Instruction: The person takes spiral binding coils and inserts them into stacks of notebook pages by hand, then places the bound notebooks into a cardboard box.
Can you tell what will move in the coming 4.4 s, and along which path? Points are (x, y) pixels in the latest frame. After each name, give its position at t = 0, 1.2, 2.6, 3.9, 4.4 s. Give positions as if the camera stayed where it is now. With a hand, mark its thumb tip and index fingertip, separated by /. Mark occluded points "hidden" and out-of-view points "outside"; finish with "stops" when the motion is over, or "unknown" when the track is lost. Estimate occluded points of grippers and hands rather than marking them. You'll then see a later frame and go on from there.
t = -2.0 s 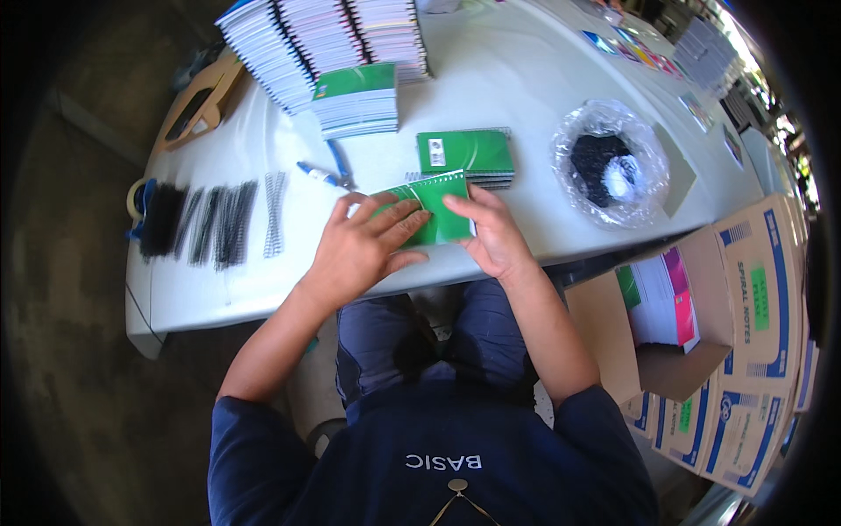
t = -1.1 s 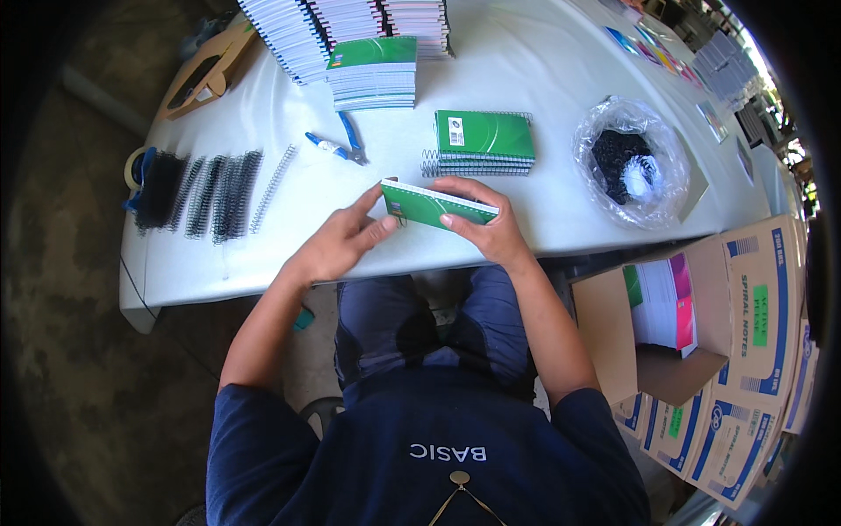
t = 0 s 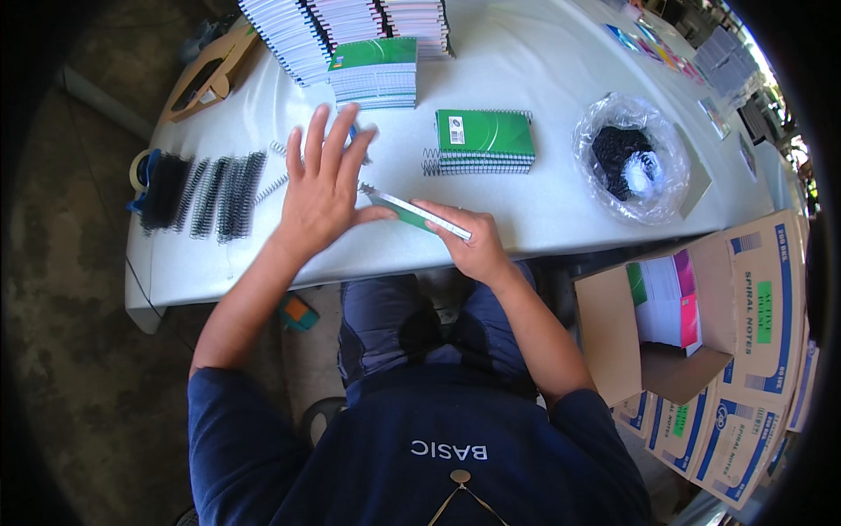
green notebook: (418, 216) (389, 270) (351, 271) (381, 228) (388, 230)
black spiral coil: (315, 168) (335, 241) (314, 254) (357, 216) (352, 222)
left hand: (390, 213)/(377, 153) (403, 301)/(341, 218) (398, 122)/(366, 67) (400, 240)/(406, 211) (398, 236)/(403, 211)
right hand: (430, 228)/(419, 203) (400, 271)/(385, 243) (362, 265)/(354, 252) (387, 235)/(380, 222) (386, 237)/(381, 224)

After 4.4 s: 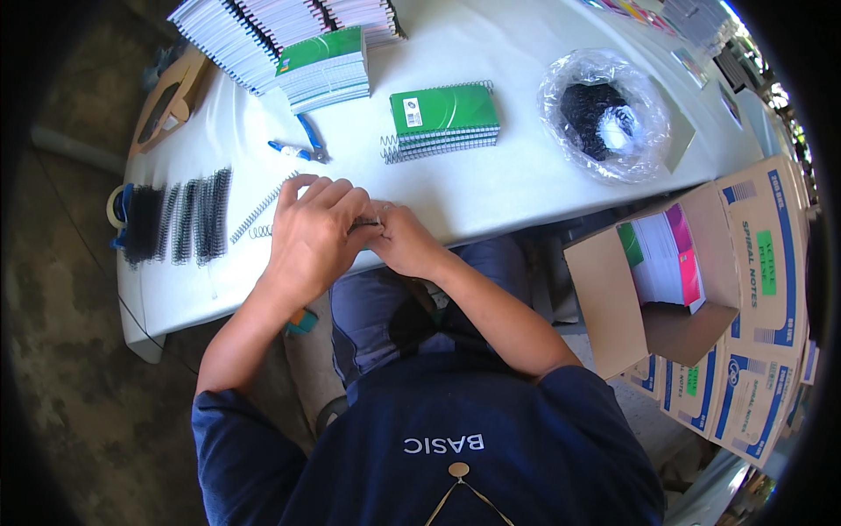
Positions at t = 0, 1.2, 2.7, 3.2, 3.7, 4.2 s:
green notebook: (357, 226) (443, 104) (461, 116) stops
green notebook: (319, 50) (319, 50) (393, 204) (392, 201) (394, 205) (391, 213)
black spiral coil: (315, 226) (447, 82) (466, 94) stops
black spiral coil: (264, 206) (264, 206) (276, 187) (309, 210) (302, 195) (300, 200)
left hand: (364, 233)/(364, 206) (402, 119)/(388, 99) (288, 190)/(282, 182) (317, 206)/(319, 218) (315, 196)/(311, 198) (325, 217)/(324, 184)
right hand: (357, 234)/(349, 221) (482, 97)/(487, 88) (406, 204)/(396, 185) (399, 206)/(383, 190) (401, 211)/(385, 195) (402, 219)/(385, 196)

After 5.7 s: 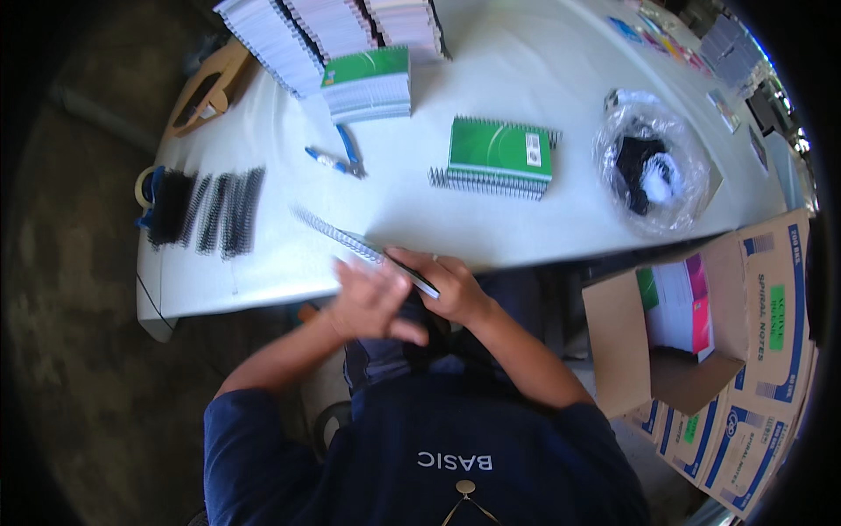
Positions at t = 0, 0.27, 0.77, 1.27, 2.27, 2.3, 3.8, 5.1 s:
green notebook: (401, 270) (405, 270) (386, 263) (391, 257) (403, 253) (405, 256) (501, 141) (501, 141)
green notebook: (365, 64) (365, 64) (365, 64) (365, 64) (365, 64) (365, 64) (412, 244) (418, 233)
green notebook: hidden hidden hidden hidden hidden hidden (338, 168) (342, 185)
black spiral coil: (339, 235) (353, 237) (354, 236) (361, 242) (373, 242) (373, 243) (508, 120) (508, 120)
left hand: (411, 336)/(381, 275) (420, 351)/(403, 282) (438, 315)/(407, 236) (412, 264)/(411, 244) (426, 259)/(433, 234) (423, 259)/(431, 236) (329, 200)/(330, 187) (246, 185)/(241, 197)
right hand: (412, 272)/(393, 242) (404, 276)/(394, 234) (390, 267)/(402, 203) (393, 266)/(385, 247) (404, 256)/(397, 243) (403, 256)/(397, 245) (443, 220)/(421, 219) (424, 241)/(408, 220)

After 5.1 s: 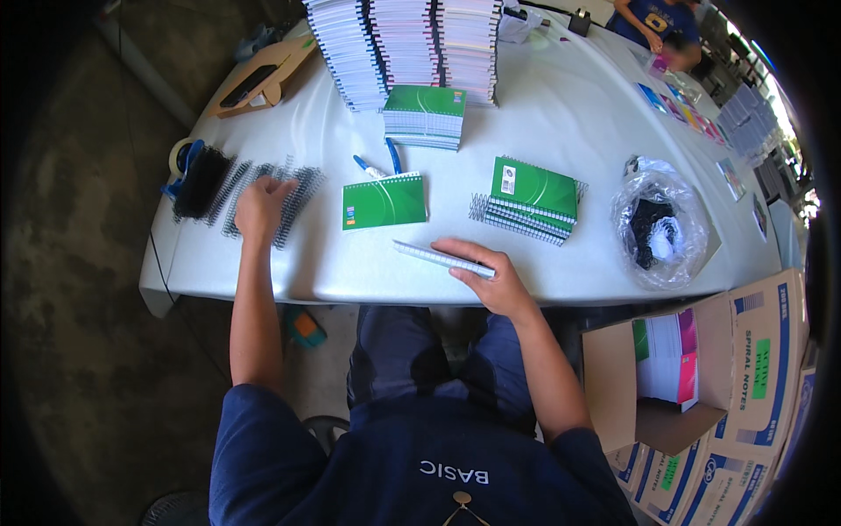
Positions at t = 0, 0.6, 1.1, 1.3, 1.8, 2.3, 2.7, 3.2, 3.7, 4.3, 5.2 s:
green notebook: (444, 259) (446, 254) (443, 255) (447, 258) (425, 283) (442, 290) (433, 299) (433, 297) (433, 275) (436, 277) (533, 185)
black spiral coil: (279, 191) (377, 229) (374, 229) (377, 234) (352, 232) (381, 249) (375, 262) (386, 266) (424, 259) (419, 259) (545, 168)
left hand: (289, 180)/(279, 191) (379, 221)/(374, 248) (384, 223)/(379, 221) (393, 244)/(396, 212) (415, 294)/(367, 218) (408, 318)/(379, 233) (425, 317)/(393, 232) (428, 339)/(426, 281) (463, 312)/(470, 260) (448, 288)/(460, 266) (500, 168)/(489, 173)
right hand: (456, 265)/(445, 244) (459, 264)/(449, 244) (458, 266)/(447, 246) (456, 268)/(448, 248) (441, 290)/(431, 265) (450, 294)/(432, 270) (448, 300)/(431, 273) (434, 295)/(439, 245) (434, 281)/(454, 228) (436, 275)/(455, 225) (567, 195)/(569, 202)

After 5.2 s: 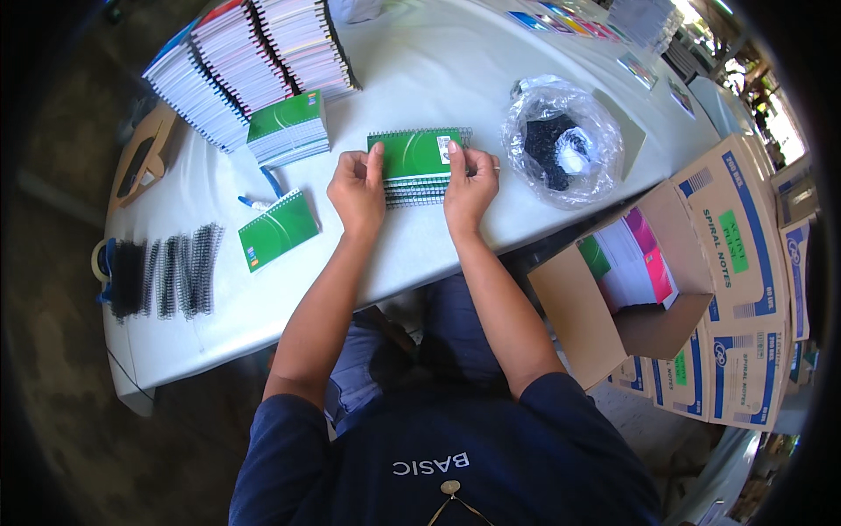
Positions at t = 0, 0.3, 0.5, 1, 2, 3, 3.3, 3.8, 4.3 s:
green notebook: (277, 230) (280, 227) (283, 234) (324, 259) (326, 263) (329, 259) (328, 263) (334, 287) (349, 295)
black spiral coil: hidden hidden hidden hidden (192, 249) (277, 252) (271, 263) (255, 282) (275, 274)
left hand: (375, 150)/(368, 159) (275, 225)/(267, 193) (265, 246)/(261, 218) (317, 270)/(294, 242) (195, 239)/(187, 250) (273, 255)/(272, 268) (281, 274)/(270, 253) (350, 342)/(299, 288) (365, 353)/(330, 293)
right hand: (455, 149)/(460, 155) (447, 211)/(440, 214) (356, 249)/(355, 236) (346, 256)/(353, 234) (347, 268)/(330, 248) (350, 261)/(334, 244) (349, 267)/(331, 252) (348, 285)/(331, 267) (365, 300)/(339, 288)

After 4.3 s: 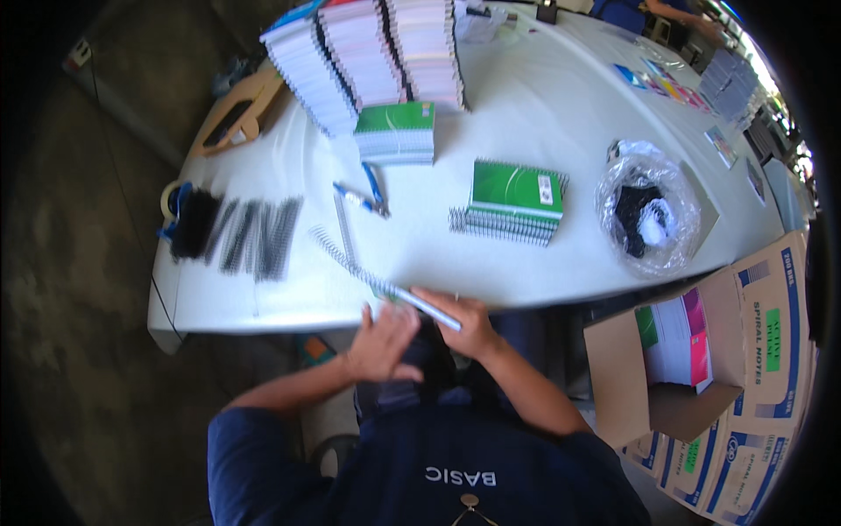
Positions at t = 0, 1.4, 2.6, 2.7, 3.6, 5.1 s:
green notebook: (420, 306) (407, 290) (511, 191) stops
green notebook: (396, 117) (396, 117) (396, 117) (396, 117) (449, 253) (443, 257)
black spiral coil: (352, 267) (385, 277) (520, 171) stops
black spiral coil: (344, 231) (344, 231) (344, 231) (344, 231) (336, 210) (375, 231)
left hand: (415, 364)/(399, 298) (431, 304)/(441, 283) (463, 171)/(454, 178) (445, 154)/(438, 149) (344, 220)/(341, 220) (393, 252)/(396, 229)
right hand: (432, 315)/(412, 297) (416, 298)/(412, 262) (535, 197)/(552, 190) (534, 199)/(557, 189) (463, 265)/(454, 242) (454, 269)/(452, 251)

